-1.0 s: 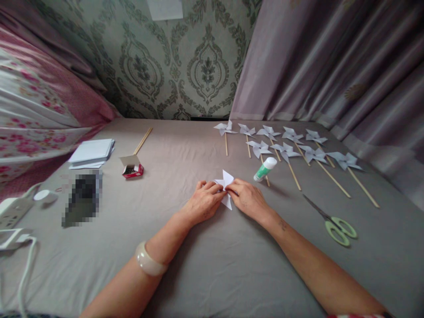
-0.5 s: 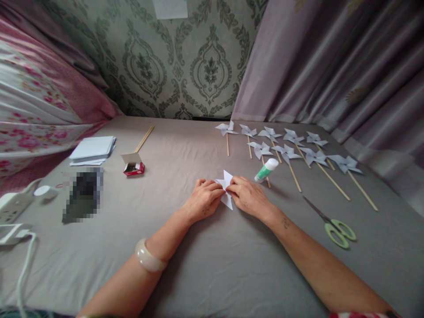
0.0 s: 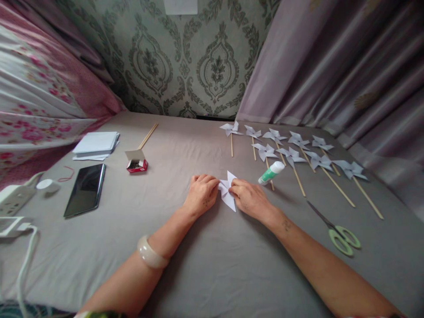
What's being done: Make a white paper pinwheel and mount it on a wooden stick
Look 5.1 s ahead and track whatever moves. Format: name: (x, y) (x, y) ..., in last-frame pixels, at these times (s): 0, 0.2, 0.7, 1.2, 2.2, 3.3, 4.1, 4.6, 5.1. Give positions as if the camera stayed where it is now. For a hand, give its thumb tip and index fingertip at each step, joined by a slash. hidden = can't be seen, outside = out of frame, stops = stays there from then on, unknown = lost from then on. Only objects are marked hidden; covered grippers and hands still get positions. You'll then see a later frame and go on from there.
green and white glue stick: (270, 173) (270, 173) (270, 173) (270, 173) (270, 173) (273, 168) (229, 187) (150, 155) (152, 156)
left hand: (217, 186)/(220, 187) (216, 185)/(219, 186) (213, 184)/(217, 183) (214, 184)/(218, 185) (209, 181)/(214, 180) (212, 181)/(217, 179) (230, 199)/(229, 188) (158, 166)/(156, 163) (157, 164)/(151, 161)
right hand: (233, 191)/(230, 196) (234, 190)/(230, 195) (234, 190)/(229, 192) (234, 192)/(229, 194) (239, 190)/(228, 188) (265, 174)/(267, 172) (237, 199)/(238, 184) (247, 197)/(246, 186) (247, 198)/(245, 187)

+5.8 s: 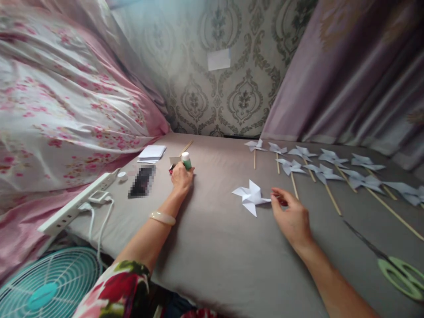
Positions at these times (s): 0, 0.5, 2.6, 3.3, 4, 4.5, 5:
small metal thumbtack: hidden hidden hidden (169, 164) (240, 187) hidden hidden
left hand: (192, 168)/(186, 166) (191, 170)/(184, 167) (174, 171)/(175, 171) (171, 162)/(171, 165) (239, 189)/(240, 185) (264, 196)/(260, 194) (238, 182)/(239, 181)
right hand: (273, 195)/(270, 191) (269, 198)/(264, 196) (269, 201)/(269, 201) (270, 200)/(269, 199) (260, 200)/(256, 199) (261, 198)/(258, 199) (290, 202)/(288, 204)

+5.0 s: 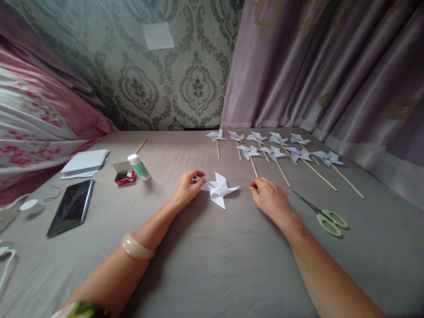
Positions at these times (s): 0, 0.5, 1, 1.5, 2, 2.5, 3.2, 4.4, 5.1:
white paper pinwheel without a stick: (219, 189) (219, 189) (219, 190) (221, 189) (222, 190) (223, 189) (224, 190) (225, 191) (229, 193)
left hand: (204, 179)/(205, 177) (206, 184)/(210, 181) (208, 184)/(211, 181) (219, 182)/(218, 180) (221, 186)/(224, 188) (224, 187)/(226, 191) (225, 188)/(227, 192) (223, 194)/(224, 193) (227, 198)/(227, 196)
right hand: (252, 187)/(251, 189) (243, 185)/(244, 188) (222, 192)/(222, 194) (225, 196)/(225, 197) (227, 192)/(226, 195) (230, 192)/(229, 193) (230, 191)/(229, 194) (233, 189)/(234, 176) (232, 197)/(226, 194)

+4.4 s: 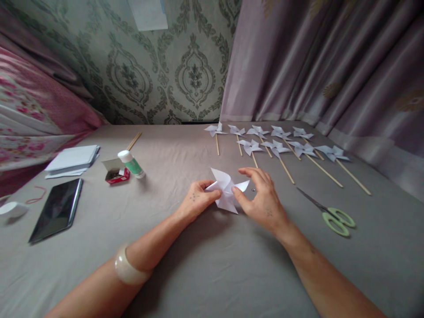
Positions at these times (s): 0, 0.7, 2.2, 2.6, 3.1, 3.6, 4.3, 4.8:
white paper pinwheel without a stick: (225, 190) (230, 193) (225, 188) (218, 183) (208, 176) (208, 176) (211, 176) (222, 186)
small metal thumbtack: (254, 189) (254, 189) (254, 189) (254, 189) (254, 189) (252, 189) (241, 183) (224, 190)
left hand: (224, 193)/(225, 192) (228, 199)/(228, 196) (225, 191)/(227, 188) (215, 185)/(217, 184) (207, 178)/(208, 179) (207, 178)/(208, 178) (209, 179)/(211, 178) (222, 187)/(222, 190)
right hand: (235, 188)/(236, 174) (233, 197)/(227, 194) (225, 190)/(222, 188) (260, 167)/(257, 172) (259, 188)/(255, 188) (253, 189)/(251, 190) (240, 184)/(240, 185) (227, 189)/(225, 189)

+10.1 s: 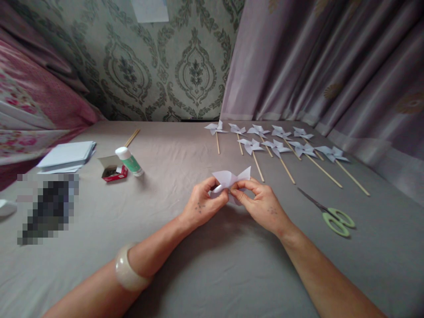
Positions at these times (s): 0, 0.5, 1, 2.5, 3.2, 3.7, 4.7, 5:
white paper pinwheel without a stick: (229, 186) (230, 186) (230, 187) (228, 184) (230, 183) (230, 186) (232, 190) (232, 196)
left hand: (226, 192)/(229, 190) (225, 192)/(229, 190) (226, 192)/(228, 192) (228, 188)/(229, 185) (230, 188)/(224, 176) (226, 190)/(228, 186) (229, 192)/(227, 190) (230, 196)/(230, 194)
right hand: (232, 190)/(230, 193) (233, 190)/(229, 192) (232, 189)/(230, 192) (234, 185)/(232, 183) (232, 190)/(230, 186) (240, 192)/(233, 190) stops

